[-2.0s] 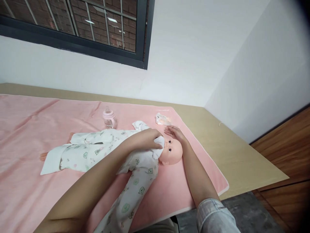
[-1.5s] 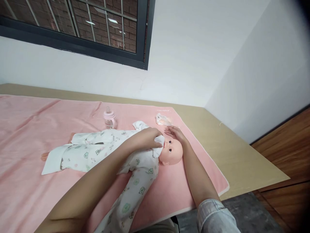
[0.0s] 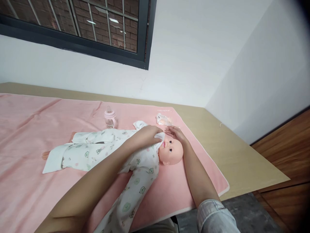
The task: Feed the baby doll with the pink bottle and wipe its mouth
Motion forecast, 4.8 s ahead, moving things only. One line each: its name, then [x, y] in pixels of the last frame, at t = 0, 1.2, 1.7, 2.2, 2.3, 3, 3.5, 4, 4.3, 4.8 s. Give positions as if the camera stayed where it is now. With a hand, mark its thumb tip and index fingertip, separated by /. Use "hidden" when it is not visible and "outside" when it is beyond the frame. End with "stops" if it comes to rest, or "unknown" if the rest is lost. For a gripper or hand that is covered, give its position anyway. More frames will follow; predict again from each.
white folded wipe: [160, 138] [162, 141] [162, 141] [162, 139] [161, 134] [151, 129] [169, 126] [170, 121] [167, 115] [166, 118]
left hand: [160, 139]/[156, 140] [163, 140]/[161, 142] [163, 140]/[162, 142] [161, 140]/[162, 141] [159, 134]/[162, 136] [150, 126]/[153, 129] [127, 111]/[127, 113] [110, 108]/[109, 110] [105, 107]/[104, 109] [105, 111]/[102, 109]
right hand: [169, 128]/[169, 127] [169, 128]/[169, 127] [169, 128]/[168, 127] [169, 128]/[168, 128] [170, 126]/[169, 127] [159, 131]/[155, 134] [173, 126]/[171, 125] [174, 126]/[172, 118] [169, 120]/[169, 112] [174, 120]/[172, 116]

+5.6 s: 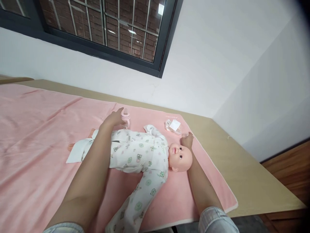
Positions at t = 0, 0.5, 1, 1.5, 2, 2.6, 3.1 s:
pink baby bottle: [125, 118] [125, 119] [126, 119] [124, 112] [153, 115] [171, 126] [177, 122]
clear bottle cap: [185, 135] [185, 135] [185, 135] [186, 135] [191, 119] [179, 120] [185, 117]
left hand: [125, 124]/[123, 108] [126, 121]/[124, 113] [126, 124]/[125, 114] [127, 114]/[123, 106] [154, 119]/[152, 104] [170, 133]/[172, 111] [174, 132]/[175, 112]
right hand: [183, 138]/[189, 132] [183, 138]/[189, 132] [183, 138]/[190, 132] [184, 136]/[190, 132] [191, 119]/[193, 116] [174, 129]/[181, 112] [174, 127]/[187, 107]

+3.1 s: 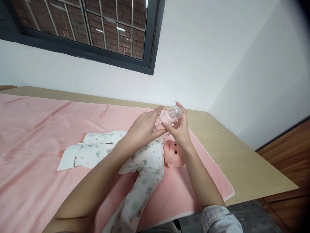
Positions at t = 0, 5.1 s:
pink baby bottle: [166, 119] [188, 128]
clear bottle cap: [175, 113] [191, 123]
left hand: [165, 129]/[165, 109] outside
right hand: [164, 124]/[177, 103] [187, 125]/[194, 118]

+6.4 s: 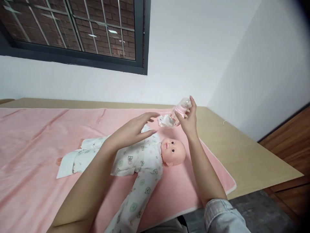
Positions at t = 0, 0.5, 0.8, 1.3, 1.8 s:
pink baby bottle: [179, 112] [158, 120] [156, 122] [125, 115] [113, 120]
clear bottle cap: [186, 104] [163, 111] [164, 112] [190, 114] [184, 129]
left hand: [156, 132]/[160, 118] [157, 130]/[158, 112] [156, 130]/[158, 114] [129, 119]/[124, 108] [117, 123]/[110, 115]
right hand: [176, 112]/[190, 97] [155, 122]/[170, 102] [160, 120]/[171, 102] [186, 115]/[195, 108] [181, 128]/[187, 124]

